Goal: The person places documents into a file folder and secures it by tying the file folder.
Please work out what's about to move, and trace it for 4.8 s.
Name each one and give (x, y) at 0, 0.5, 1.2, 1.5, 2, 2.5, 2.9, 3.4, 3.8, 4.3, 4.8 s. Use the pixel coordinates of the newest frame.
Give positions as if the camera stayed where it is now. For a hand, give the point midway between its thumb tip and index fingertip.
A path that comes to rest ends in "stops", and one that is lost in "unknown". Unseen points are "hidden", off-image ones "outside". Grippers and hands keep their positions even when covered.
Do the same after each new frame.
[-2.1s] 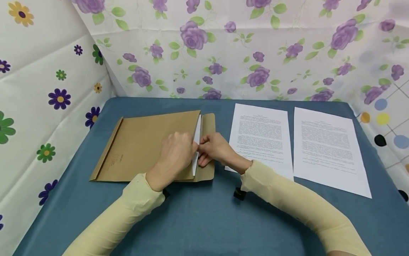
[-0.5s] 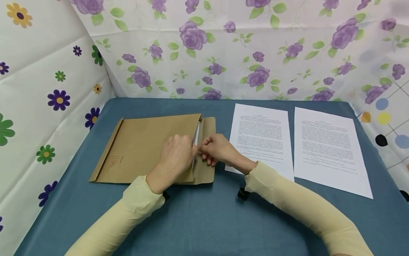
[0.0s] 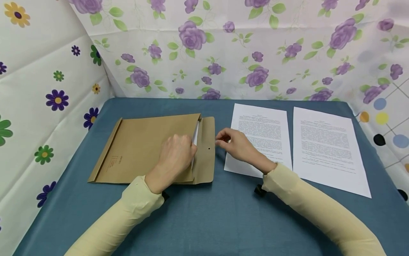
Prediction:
right hand: (214, 141) (230, 133) (251, 122) (256, 117) (254, 113) (250, 113) (251, 113) (252, 114) (253, 111) (258, 108) (272, 104)

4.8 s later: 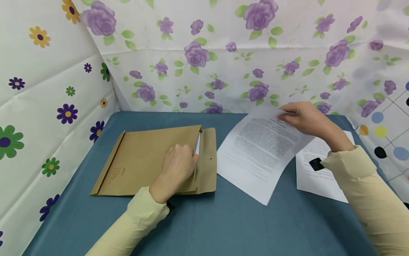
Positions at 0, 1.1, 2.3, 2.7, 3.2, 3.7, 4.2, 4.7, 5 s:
white printed document sheet: (261, 148) (286, 132) (262, 130) (251, 131) (249, 136) (245, 139) (237, 146) (218, 151) (207, 152)
left hand: (188, 158) (187, 154) (185, 150) (184, 149) (184, 149) (183, 149) (184, 150) stops
right hand: (274, 118) (318, 111) (298, 119) (286, 122) (283, 124) (278, 128) (270, 137) (250, 138) (237, 140)

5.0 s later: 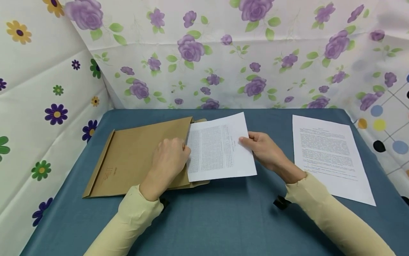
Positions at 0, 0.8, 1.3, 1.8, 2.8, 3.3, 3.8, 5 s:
white printed document sheet: (204, 151) (198, 151) (197, 151) (195, 152) (195, 152) (192, 154) stops
right hand: (234, 137) (221, 151) (220, 149) (210, 148) (200, 152) (191, 156) (188, 158) (190, 161)

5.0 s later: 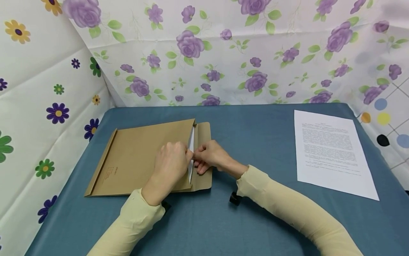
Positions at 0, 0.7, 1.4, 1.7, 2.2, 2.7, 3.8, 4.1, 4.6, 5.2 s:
white printed document sheet: (332, 149) (332, 149) (332, 149) (332, 149) (332, 149) (332, 149) (332, 149) (330, 149) (323, 152) (312, 155)
right hand: (191, 158) (225, 150) (270, 134) (288, 128) (311, 123) (316, 120) (308, 121) (308, 121) (314, 124) (319, 130)

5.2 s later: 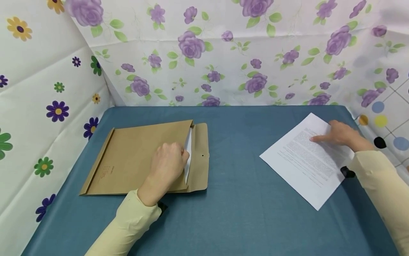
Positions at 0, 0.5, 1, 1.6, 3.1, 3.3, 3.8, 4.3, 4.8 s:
white printed document sheet: (311, 156) (307, 156) (303, 157) (297, 153) (268, 133) (258, 140) (244, 142) (237, 142) (217, 151)
right hand: (317, 132) (321, 133) (318, 138) (314, 136) (298, 119) (287, 121) (274, 124) (268, 125) (255, 133)

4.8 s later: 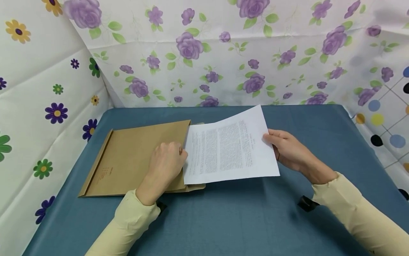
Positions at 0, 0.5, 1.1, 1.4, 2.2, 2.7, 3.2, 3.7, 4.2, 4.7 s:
white printed document sheet: (216, 151) (207, 155) (199, 155) (197, 155) (195, 155) (194, 155) (194, 155) (193, 154) (190, 155) (188, 152)
right hand: (254, 133) (250, 143) (239, 149) (235, 151) (223, 151) (215, 152) (205, 153) (199, 152) (192, 154) (188, 155)

